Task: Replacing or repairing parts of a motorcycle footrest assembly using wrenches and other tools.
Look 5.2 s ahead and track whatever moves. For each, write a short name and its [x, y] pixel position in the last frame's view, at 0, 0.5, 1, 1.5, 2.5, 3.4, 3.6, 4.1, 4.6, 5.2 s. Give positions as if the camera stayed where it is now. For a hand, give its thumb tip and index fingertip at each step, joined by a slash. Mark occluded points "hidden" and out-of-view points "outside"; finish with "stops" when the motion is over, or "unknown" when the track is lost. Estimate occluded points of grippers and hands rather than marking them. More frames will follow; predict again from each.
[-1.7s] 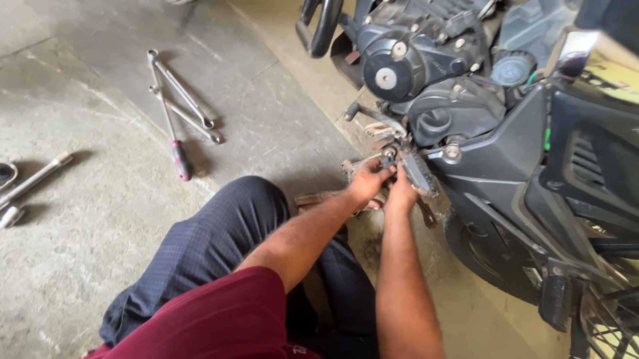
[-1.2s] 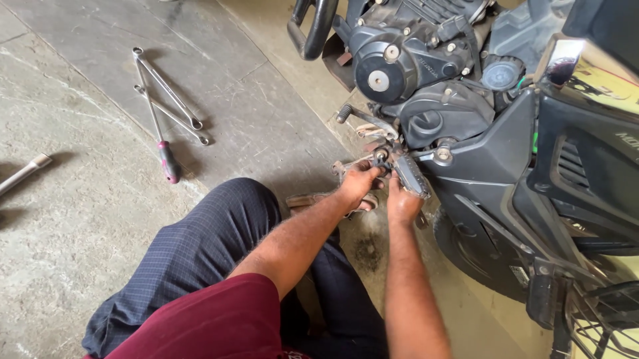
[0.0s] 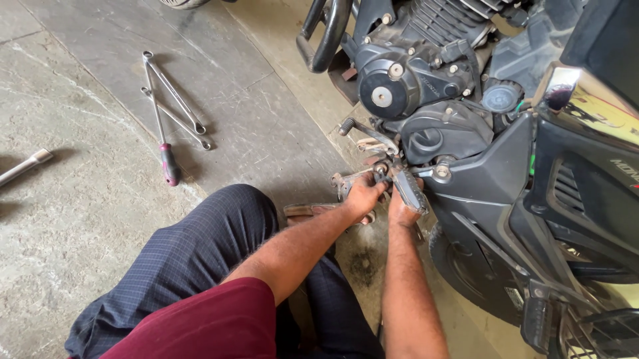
small black side-stand switch: [380, 177] [379, 180] [381, 185] [384, 188] [391, 193] [381, 196] [378, 197] [376, 194] [373, 193] [380, 188]
left hand: [386, 184]/[385, 181] [382, 192]/[382, 177] [386, 200]/[388, 178] [392, 204]/[399, 181] [392, 211]/[408, 196] [374, 209]/[391, 192] [371, 209]/[390, 186] [369, 206]/[377, 184] [384, 185]/[377, 183] [388, 178]/[391, 181]
right hand: [397, 175]/[408, 181] [392, 184]/[397, 179] [394, 186]/[392, 182] [418, 173]/[405, 167] [389, 177]/[382, 175] [391, 192]/[386, 187] [389, 198]/[387, 185] [389, 199]/[380, 185] [380, 195]/[373, 190] [382, 192]/[378, 188]

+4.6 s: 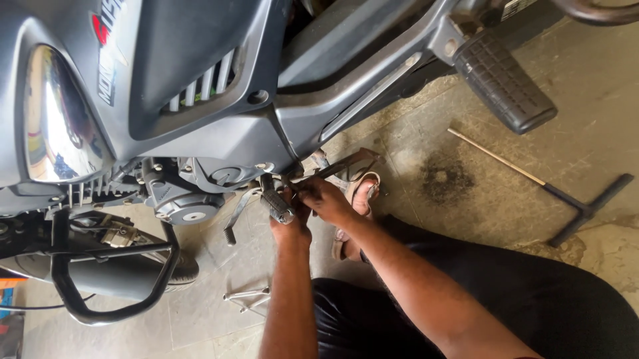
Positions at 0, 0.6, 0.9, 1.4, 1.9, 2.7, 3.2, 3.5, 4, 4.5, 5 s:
small black side-stand switch: [298, 200] [289, 199] [286, 205] [311, 230] [309, 263] [316, 320] [409, 166] [394, 174] stops
left hand: [286, 192]/[289, 191] [276, 191]/[285, 180] [273, 191]/[278, 181] [262, 195]/[261, 187] [311, 273]/[297, 253] [335, 326]/[313, 307] [308, 316]/[294, 300] [288, 265]/[276, 256] [261, 193]/[256, 198] [275, 192]/[263, 183] [288, 177]/[283, 172]
right hand: [300, 194]/[301, 191] [294, 195]/[298, 186] [292, 199]/[291, 188] [320, 212]/[311, 216] [334, 224]/[316, 229] [350, 254]/[342, 261] [405, 155]/[415, 140] [398, 168]/[406, 153] [390, 173]/[396, 163] [386, 171]/[393, 162] [386, 168]/[394, 160]

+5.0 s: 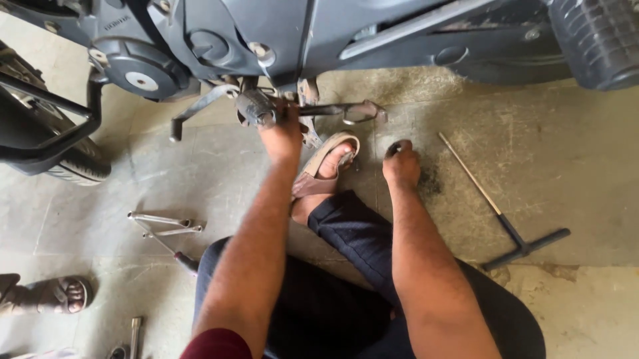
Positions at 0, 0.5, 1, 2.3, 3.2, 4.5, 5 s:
small black side-stand switch: [395, 150] [402, 149] hidden [323, 210] [323, 210] hidden hidden
left hand: [296, 107]/[292, 103] [325, 159]/[306, 135] [320, 123]/[318, 126] [233, 292]/[210, 260] [244, 197]/[242, 185] [229, 166]/[226, 138] [253, 135]/[255, 123]
right hand: [389, 149]/[400, 144] [397, 158]/[404, 147] [400, 147]/[423, 131] [300, 245]/[337, 223] [218, 343]/[240, 301] [300, 181]/[307, 178] [303, 187]/[312, 183]

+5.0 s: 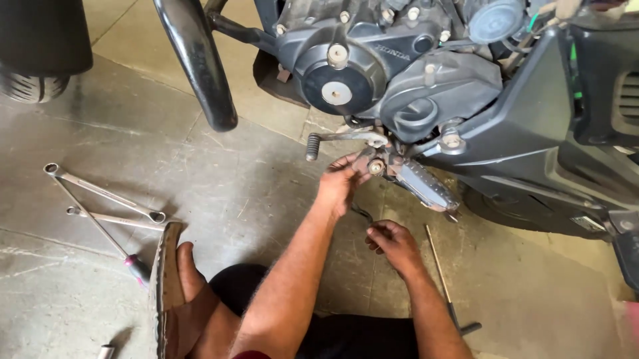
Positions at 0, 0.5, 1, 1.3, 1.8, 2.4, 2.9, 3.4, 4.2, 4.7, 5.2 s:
silver ring wrench: [105, 193] [105, 193] [105, 193] [105, 193] [105, 193] [105, 193] [105, 193] [105, 193] [101, 170] [348, 356] [413, 351]
white printed plastic bag: [72, 212] [72, 212] [72, 212] [72, 212] [72, 212] [168, 134] [268, 149] [282, 167] stops
left hand: [356, 165]/[359, 155] [360, 158]/[365, 157] [353, 164]/[357, 158] [344, 178]/[344, 166] [142, 238]/[107, 183] [178, 144]/[169, 123] [293, 181]/[279, 167] [173, 174]/[167, 174] [104, 169]/[113, 163] outside/[340, 332] [362, 336]/[376, 320]
right hand: [371, 230]/[370, 229] [366, 234]/[366, 231] [368, 231]/[368, 229] [371, 227]/[370, 227] [368, 228]/[365, 224] [374, 230]/[373, 227] [365, 225]/[366, 220] [363, 230]/[361, 224] [384, 271]/[385, 260] outside outside

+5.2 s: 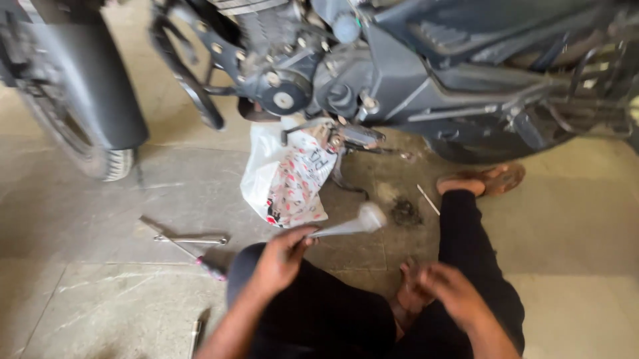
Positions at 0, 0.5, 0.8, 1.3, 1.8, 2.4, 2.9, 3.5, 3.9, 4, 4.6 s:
silver ring wrench: [329, 230] [327, 201] [311, 180] [302, 169] [301, 167] [296, 160] [300, 167] [301, 163] [298, 168] [301, 167] [301, 175]
left hand: [306, 237]/[314, 226] [314, 187]/[299, 170] [304, 200]/[304, 193] [286, 185]/[288, 182] [284, 184]/[286, 181] [276, 172]/[279, 166] [286, 187]/[284, 181] [285, 178]/[286, 171] [290, 185]/[290, 180] [291, 184]/[290, 178] [277, 183]/[281, 182]
right hand: [423, 277]/[418, 276] [325, 193]/[320, 194] [322, 168]/[315, 167] [319, 154]/[321, 146] [322, 152]/[321, 144] [323, 154]/[324, 143] [317, 151]/[323, 141] [319, 153]/[325, 142] [309, 157]/[311, 147] [306, 162]/[305, 154] [303, 161]/[301, 164]

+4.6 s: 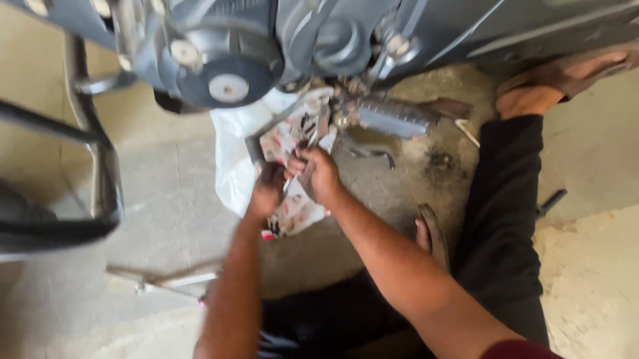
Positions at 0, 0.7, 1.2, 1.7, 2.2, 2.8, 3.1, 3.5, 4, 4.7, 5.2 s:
silver ring wrench: [304, 160] [301, 162] [297, 162] [289, 158] [283, 204] [196, 222] [272, 284] [409, 233] [351, 160] hidden hidden
black motorcycle side stand: [431, 107] [431, 107] [431, 107] [431, 107] [402, 130] [333, 189] [340, 192] stops
left hand: [270, 172]/[275, 167] [224, 170]/[223, 157] [280, 185]/[280, 172] [276, 185]/[272, 187] [272, 210]/[272, 211] [181, 250]/[192, 263] [275, 321]/[280, 318] [329, 237]/[337, 239] [306, 120]/[319, 125] [315, 129]/[317, 122] [297, 128]/[306, 127]
right hand: [306, 151]/[302, 155] [300, 154]/[300, 156] [300, 153]/[299, 153] [420, 178]/[420, 174] [417, 141]/[419, 133] [328, 254]/[332, 221] [396, 238]/[378, 216] [395, 185]/[383, 185] [348, 135]/[346, 134] [344, 138]/[341, 128] [316, 157]/[323, 140]

